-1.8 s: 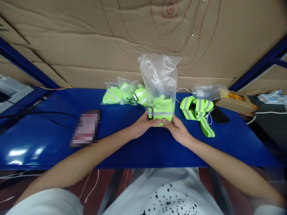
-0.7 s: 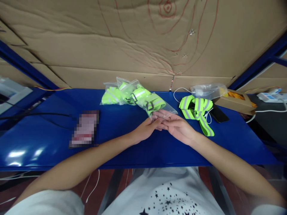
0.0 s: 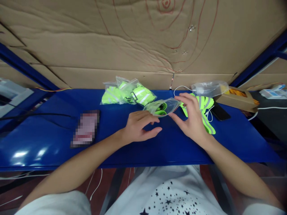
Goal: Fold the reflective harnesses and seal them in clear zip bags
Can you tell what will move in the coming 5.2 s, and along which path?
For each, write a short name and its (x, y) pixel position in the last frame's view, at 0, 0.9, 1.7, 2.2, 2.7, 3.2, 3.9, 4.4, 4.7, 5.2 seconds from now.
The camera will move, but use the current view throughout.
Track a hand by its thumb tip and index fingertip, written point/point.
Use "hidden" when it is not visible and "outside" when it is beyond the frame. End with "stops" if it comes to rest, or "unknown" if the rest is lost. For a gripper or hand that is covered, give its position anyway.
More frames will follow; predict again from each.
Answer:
clear zip bag with folded reflective harness: (161, 108) (156, 128) (156, 128) (156, 131) (157, 133) (156, 132) (157, 138) (158, 141) (159, 144) (160, 142)
left hand: (162, 129)/(158, 124) (159, 111)/(161, 110) (156, 108)/(161, 110) (159, 109)/(163, 111) (160, 112)/(163, 113) (158, 110)/(163, 110) (165, 125)/(168, 114) (165, 129)/(168, 112) (167, 133)/(171, 114) (160, 110)/(158, 116)
right hand: (171, 113)/(174, 98) (170, 109)/(169, 111) (173, 112)/(173, 112) (171, 114)/(171, 115) (168, 117)/(169, 118) (169, 116)/(171, 117) (168, 119)/(169, 120) (166, 121)/(167, 121) (166, 123)/(166, 122) (166, 121)/(167, 123)

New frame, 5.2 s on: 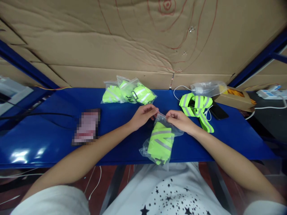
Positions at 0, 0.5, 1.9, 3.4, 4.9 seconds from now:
clear zip bag with folded reflective harness: (161, 141) (160, 141) (159, 136) (163, 96) (163, 96)
neon reflective harness with black buckle: (196, 107) (196, 107) (196, 107) (196, 107) (165, 116)
left hand: (160, 109)/(159, 115) (163, 114)/(160, 117) (161, 110)/(162, 114) (164, 129)/(167, 126) (159, 112)/(161, 108)
right hand: (166, 120)/(167, 121) (165, 120)/(166, 122) (166, 115)/(168, 118) (170, 122)/(167, 114) (155, 141)/(147, 141)

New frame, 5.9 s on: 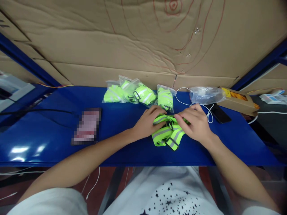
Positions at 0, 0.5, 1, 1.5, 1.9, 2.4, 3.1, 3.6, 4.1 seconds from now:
neon reflective harness with black buckle: (168, 131) (171, 134) (173, 130) (186, 157) (184, 158) (183, 156) (183, 159) (183, 159) (182, 157)
left hand: (166, 123)/(167, 114) (156, 128)/(163, 122) (149, 118)/(158, 106) (158, 131)/(172, 120) (162, 119)/(161, 118) (166, 125)/(166, 116) (163, 127)/(165, 120) (165, 127)/(165, 119) (161, 120)/(162, 112)
right hand: (175, 116)/(178, 122) (181, 116)/(186, 124) (166, 177)/(163, 169) (179, 125)/(179, 119) (176, 119)/(168, 117) (179, 115)/(168, 112) (170, 123)/(164, 107) (172, 122)/(166, 107) (175, 114)/(171, 104)

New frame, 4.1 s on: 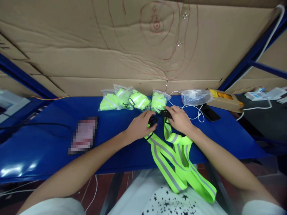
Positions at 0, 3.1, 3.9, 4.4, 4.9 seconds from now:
neon reflective harness with black buckle: (177, 156) (166, 104) (164, 108) (165, 108) (162, 121)
left hand: (155, 123)/(155, 115) (84, 88)/(79, 82) (80, 89)/(77, 83) (81, 85)/(78, 81) (150, 121)/(163, 104)

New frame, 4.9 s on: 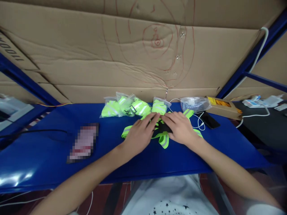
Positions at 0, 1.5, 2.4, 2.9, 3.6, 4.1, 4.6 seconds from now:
neon reflective harness with black buckle: (163, 130) (160, 140) (160, 152) (160, 155) (159, 150) (162, 147) (161, 144)
left hand: (151, 129)/(163, 113) (158, 149)/(163, 121) (143, 146)/(158, 151) (144, 172)/(145, 175) (144, 151)/(138, 155) (163, 133)/(163, 137) (163, 135)/(162, 125)
right hand: (170, 130)/(156, 118) (167, 131)/(170, 111) (186, 134)/(162, 138) (206, 184)/(173, 170) (183, 170)/(175, 168) (166, 129)/(161, 137) (160, 137)/(152, 124)

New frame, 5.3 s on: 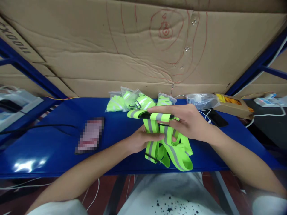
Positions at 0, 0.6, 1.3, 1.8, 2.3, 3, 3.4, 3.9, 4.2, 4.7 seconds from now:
neon reflective harness with black buckle: (164, 137) (156, 145) (164, 146) (158, 143) (155, 129) (153, 120) (161, 138) (160, 143) (158, 140) (157, 142)
left hand: (166, 137)/(171, 133) (158, 118)/(166, 125) (166, 147)/(176, 142) (157, 131)/(176, 133) (158, 120)/(165, 117) (152, 109)/(155, 105) (166, 130)/(165, 116) (171, 140)/(171, 131) (169, 131)/(168, 128) (168, 131)/(167, 126)
right hand: (164, 119)/(148, 112) (169, 131)/(158, 108) (174, 124)/(167, 114) (166, 136)/(155, 133) (171, 122)/(172, 104) (158, 132)/(156, 132) (169, 125)/(165, 104) (162, 129)/(163, 116) (165, 131)/(162, 126) (164, 127)/(166, 127)

